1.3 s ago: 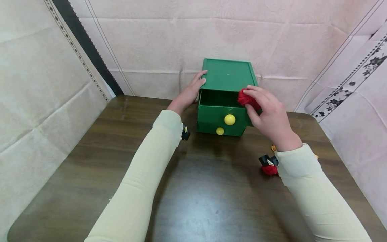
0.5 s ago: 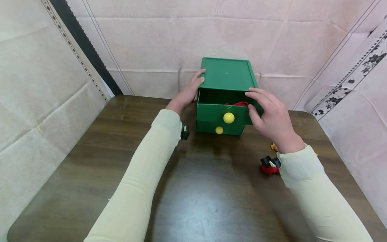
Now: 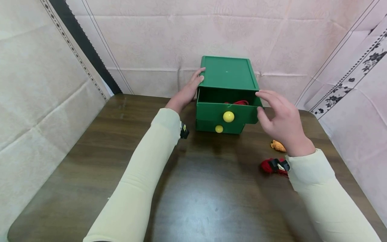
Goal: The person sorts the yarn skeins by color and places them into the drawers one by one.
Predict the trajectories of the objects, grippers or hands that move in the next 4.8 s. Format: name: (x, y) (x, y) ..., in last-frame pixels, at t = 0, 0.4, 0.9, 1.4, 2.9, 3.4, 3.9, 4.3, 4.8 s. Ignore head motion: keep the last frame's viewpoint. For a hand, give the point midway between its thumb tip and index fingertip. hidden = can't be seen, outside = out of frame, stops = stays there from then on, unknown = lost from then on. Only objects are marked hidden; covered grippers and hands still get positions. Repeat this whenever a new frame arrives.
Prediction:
right hand: (256, 101) (265, 103) (270, 107) (274, 116) (271, 151) (269, 161) (270, 166) stops

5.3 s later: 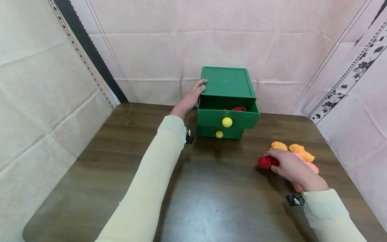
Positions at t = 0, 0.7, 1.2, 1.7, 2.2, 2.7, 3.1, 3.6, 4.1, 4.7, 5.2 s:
red yarn skein: (269, 162) (268, 158) (268, 156) (267, 148) (269, 141) (268, 139) (267, 137) (267, 134) (263, 125) (259, 116) (253, 107)
right hand: (265, 163) (264, 159) (265, 157) (265, 149) (266, 143) (265, 140) (265, 138) (266, 134) (261, 127) (256, 116) (251, 106)

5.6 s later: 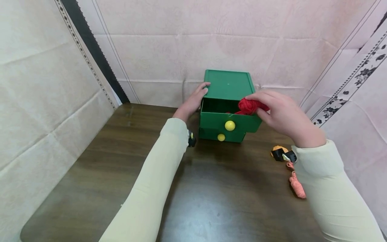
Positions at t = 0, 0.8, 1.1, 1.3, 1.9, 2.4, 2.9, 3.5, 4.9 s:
red yarn skein: (252, 106) (239, 103) (234, 103) (231, 103) (223, 105) (212, 107) stops
right hand: (249, 105) (236, 102) (232, 102) (228, 103) (220, 105) (218, 106) (220, 109) (225, 116) (226, 130)

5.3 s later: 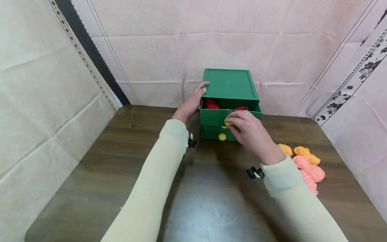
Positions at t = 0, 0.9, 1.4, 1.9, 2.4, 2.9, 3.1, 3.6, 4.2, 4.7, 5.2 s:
green drawer with yellow knob: (224, 130) (224, 130) (224, 130) (224, 130) (224, 130) (224, 130) (224, 130) (224, 130) (227, 119) stops
right hand: (226, 126) (224, 117) (224, 114) (224, 111) (224, 112) (227, 114) (228, 117) (224, 122) (220, 125) (221, 126) (221, 128)

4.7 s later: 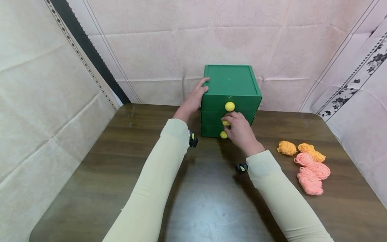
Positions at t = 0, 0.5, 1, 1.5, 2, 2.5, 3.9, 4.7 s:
green drawer with yellow knob: (227, 120) (227, 122) (227, 123) (227, 124) (227, 126) (228, 127) (228, 131) (228, 130)
right hand: (222, 124) (222, 127) (221, 130) (221, 133) (221, 136) (222, 139) (224, 143) (236, 132)

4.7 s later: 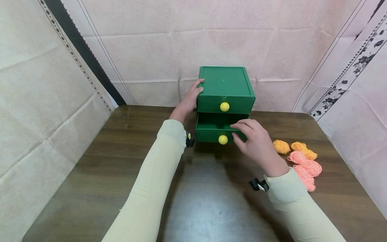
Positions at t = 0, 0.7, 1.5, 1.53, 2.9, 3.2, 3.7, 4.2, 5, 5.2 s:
orange yarn skein: (281, 147) (281, 147) (281, 147) (281, 147) (281, 147) (281, 147) (281, 147) (281, 147) (275, 145) (274, 143)
right hand: (231, 131) (243, 124) (256, 122) (257, 122) (267, 133) (268, 135) (270, 139) (271, 142) (273, 146) (273, 145)

